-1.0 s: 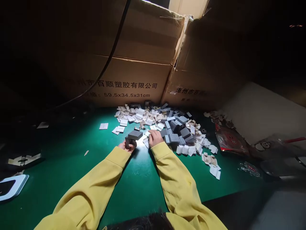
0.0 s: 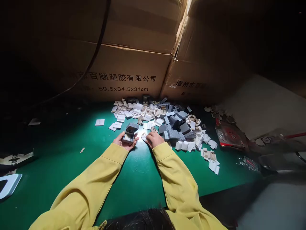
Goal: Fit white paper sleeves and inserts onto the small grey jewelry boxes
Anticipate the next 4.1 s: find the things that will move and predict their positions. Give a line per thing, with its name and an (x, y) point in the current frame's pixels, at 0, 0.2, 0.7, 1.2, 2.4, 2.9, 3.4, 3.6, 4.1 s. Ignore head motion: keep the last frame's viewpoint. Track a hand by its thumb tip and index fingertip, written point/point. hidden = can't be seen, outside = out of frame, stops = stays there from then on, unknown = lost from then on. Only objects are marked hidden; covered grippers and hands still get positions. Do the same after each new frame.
small grey jewelry box: (130, 133) (130, 133) (132, 135) (132, 134) (140, 138) stops
white paper insert: (143, 134) (144, 135) (143, 133) (145, 134) (140, 141) stops
left hand: (125, 132)/(134, 132) (125, 132)/(134, 132) (128, 134)/(135, 132) (127, 132)/(136, 132) (138, 138)/(143, 140) (136, 136)/(141, 137) (139, 139)/(141, 137) stops
right hand: (145, 140)/(145, 139) (146, 134)/(145, 135) (143, 135)/(144, 134) (148, 133)/(146, 133) (144, 137)/(140, 135) (143, 138)/(141, 135) (143, 135)/(143, 136) (143, 135)/(142, 135) (139, 138)/(141, 137)

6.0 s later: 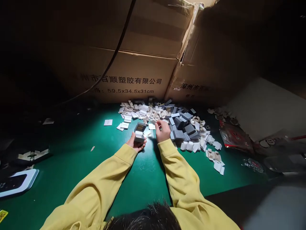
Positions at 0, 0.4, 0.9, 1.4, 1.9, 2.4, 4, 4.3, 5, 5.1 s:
small grey jewelry box: (140, 134) (142, 137) (144, 138) (144, 137) (144, 138) (138, 134) (134, 131) (134, 131) (130, 130) (130, 130)
white paper insert: (139, 135) (142, 137) (143, 138) (143, 138) (144, 137) (138, 133) (133, 135) (133, 135) (130, 135) (129, 135)
small white paper insert: (153, 122) (144, 132) (146, 132) (146, 132) (147, 133) (140, 127) (135, 127) (135, 127) (131, 128) (130, 128)
left hand: (134, 131)/(142, 135) (138, 134)/(142, 133) (140, 135)/(144, 134) (142, 135)/(144, 132) (142, 135)/(145, 134) (134, 130)/(141, 134) (129, 130)/(139, 131) (128, 129)/(138, 130) (126, 129)/(133, 129) (125, 129)/(133, 129)
right hand: (155, 123)/(154, 123) (148, 132)/(145, 132) (149, 131)/(147, 131) (149, 130)/(149, 130) (150, 131)/(148, 130) (155, 118)/(151, 114) (149, 134)/(148, 133) (148, 135)/(150, 133) (152, 132)/(150, 129) (146, 137)/(146, 129)

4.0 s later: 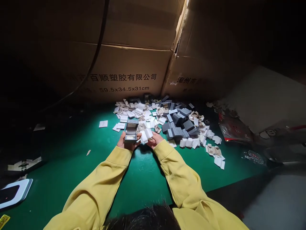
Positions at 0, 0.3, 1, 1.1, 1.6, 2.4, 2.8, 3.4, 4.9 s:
small grey jewelry box: (131, 132) (131, 132) (127, 131) (127, 131) (130, 132) (134, 132) (137, 133) (138, 134) (137, 132)
folded white paper sleeve: (146, 135) (145, 135) (141, 135) (140, 134) (141, 136) (146, 132) (144, 134) (143, 135) (139, 135)
left hand: (125, 131)/(136, 131) (125, 130)/(135, 131) (123, 130)/(130, 130) (121, 130)/(129, 130) (125, 131)/(133, 130) (130, 132)/(134, 130) (139, 137)/(137, 131) (140, 138)/(139, 130) (135, 134)/(137, 131)
right hand: (147, 133)/(146, 132) (146, 135)/(147, 132) (150, 132)/(147, 128) (143, 137)/(143, 129) (141, 141)/(140, 133) (146, 137)/(146, 129) (142, 135)/(143, 129) (141, 137)/(141, 131) (136, 142)/(137, 136)

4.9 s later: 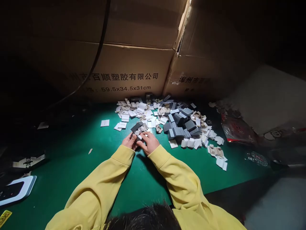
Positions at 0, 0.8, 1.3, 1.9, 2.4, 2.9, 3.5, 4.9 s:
small grey jewelry box: (138, 131) (137, 131) (140, 132) (142, 133) stops
folded white paper sleeve: (140, 134) (138, 132) (143, 136) (146, 138) (144, 138) (143, 139) stops
left hand: (136, 134)/(139, 130) (133, 132)/(140, 133) (140, 137)/(142, 130) (140, 136)/(143, 131) (142, 137)/(144, 133) (140, 138)/(144, 136) (140, 134)/(144, 135) (138, 135)/(141, 133)
right hand: (137, 141)/(138, 135) (136, 140)/(136, 137) (141, 136)/(143, 131) (143, 136)/(142, 133) (140, 138)/(139, 135) (140, 138)/(139, 137) (137, 147)/(139, 134) (135, 148)/(137, 137)

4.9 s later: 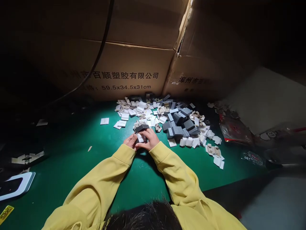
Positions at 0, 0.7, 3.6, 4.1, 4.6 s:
left hand: (137, 134)/(140, 132) (135, 133)/(137, 130) (144, 137)/(143, 133) stops
right hand: (134, 146)/(136, 135) (138, 137)/(137, 131) (145, 131)/(147, 134) (143, 137)/(146, 137) unknown

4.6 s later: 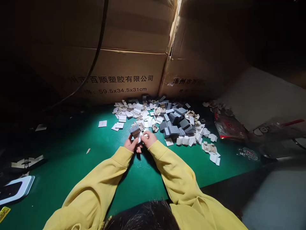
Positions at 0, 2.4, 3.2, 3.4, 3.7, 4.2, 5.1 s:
small grey jewelry box: (135, 132) (152, 128) (169, 136) stops
small grey jewelry box: (27, 163) (27, 163) (27, 163) (27, 163) (26, 166) (109, 135) (129, 139)

